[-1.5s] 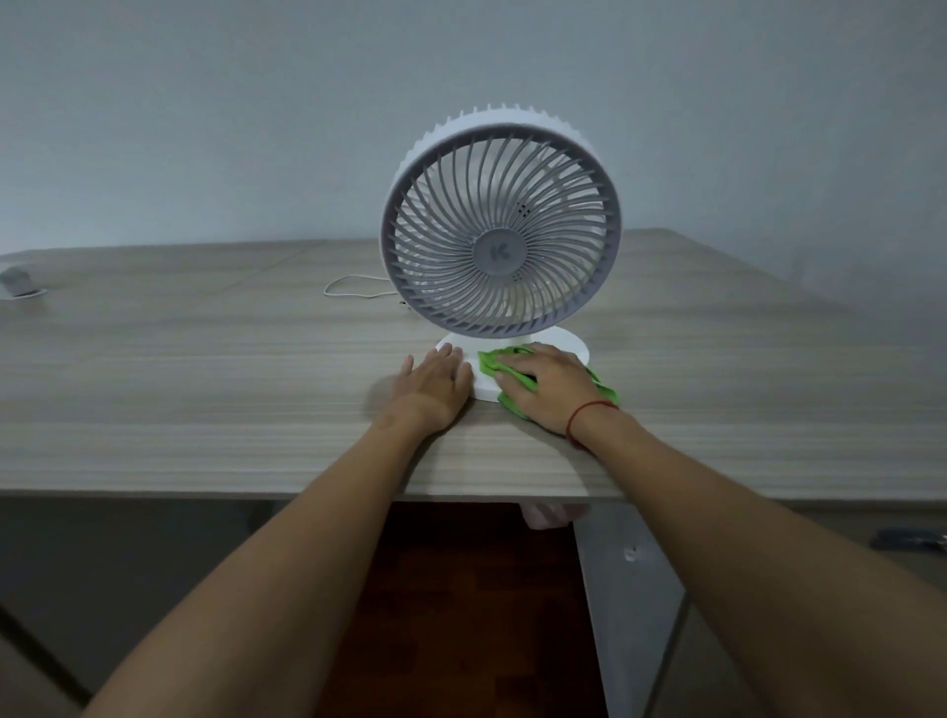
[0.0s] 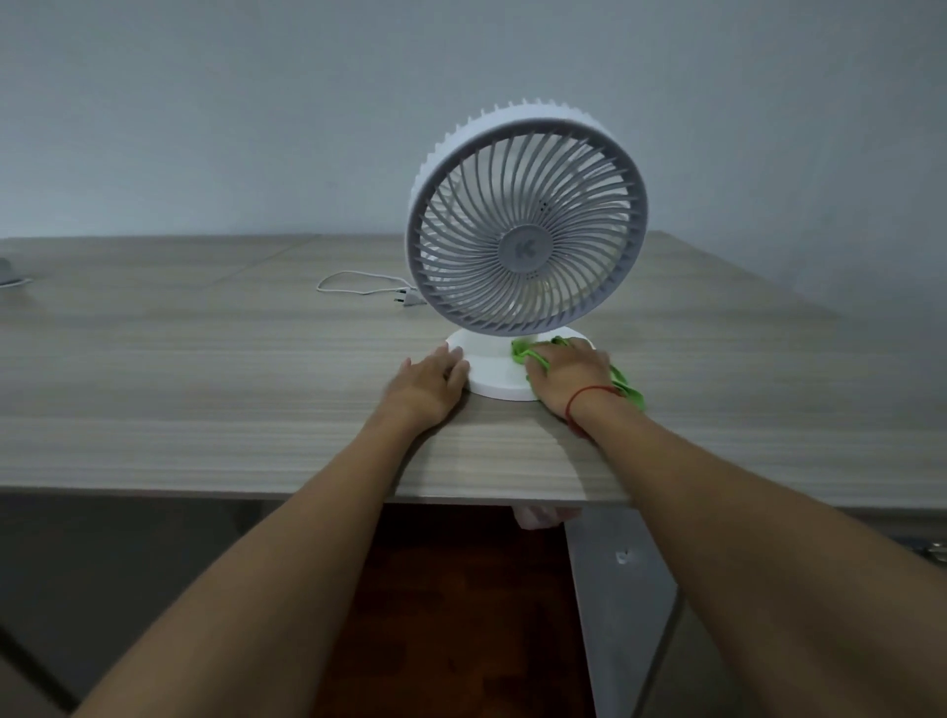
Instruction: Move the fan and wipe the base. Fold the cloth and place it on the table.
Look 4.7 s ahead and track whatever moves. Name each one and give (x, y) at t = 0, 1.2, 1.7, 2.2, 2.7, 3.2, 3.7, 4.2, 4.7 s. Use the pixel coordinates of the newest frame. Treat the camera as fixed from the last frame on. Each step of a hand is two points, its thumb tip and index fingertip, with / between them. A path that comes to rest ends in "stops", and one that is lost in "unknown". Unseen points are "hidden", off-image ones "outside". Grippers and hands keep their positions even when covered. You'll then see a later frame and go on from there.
green cleaning cloth: (562, 360) (535, 399) (560, 407) (562, 403) (506, 376) (261, 396) (200, 413) (210, 425) (236, 424)
left hand: (464, 364)/(460, 350) (456, 361)/(456, 350) (550, 380)/(497, 376) (521, 382)/(500, 388) (453, 314)/(515, 333) (204, 318)/(216, 328) (170, 376)/(165, 387) (171, 399)/(165, 395) (212, 415)/(221, 415)
right hand: (532, 357)/(534, 351) (507, 374)/(516, 355) (573, 377)/(586, 387) (588, 363)/(585, 374) (480, 328)/(483, 330) (262, 313)/(300, 326) (215, 383)/(239, 378) (223, 407)/(276, 372) (232, 415)/(265, 404)

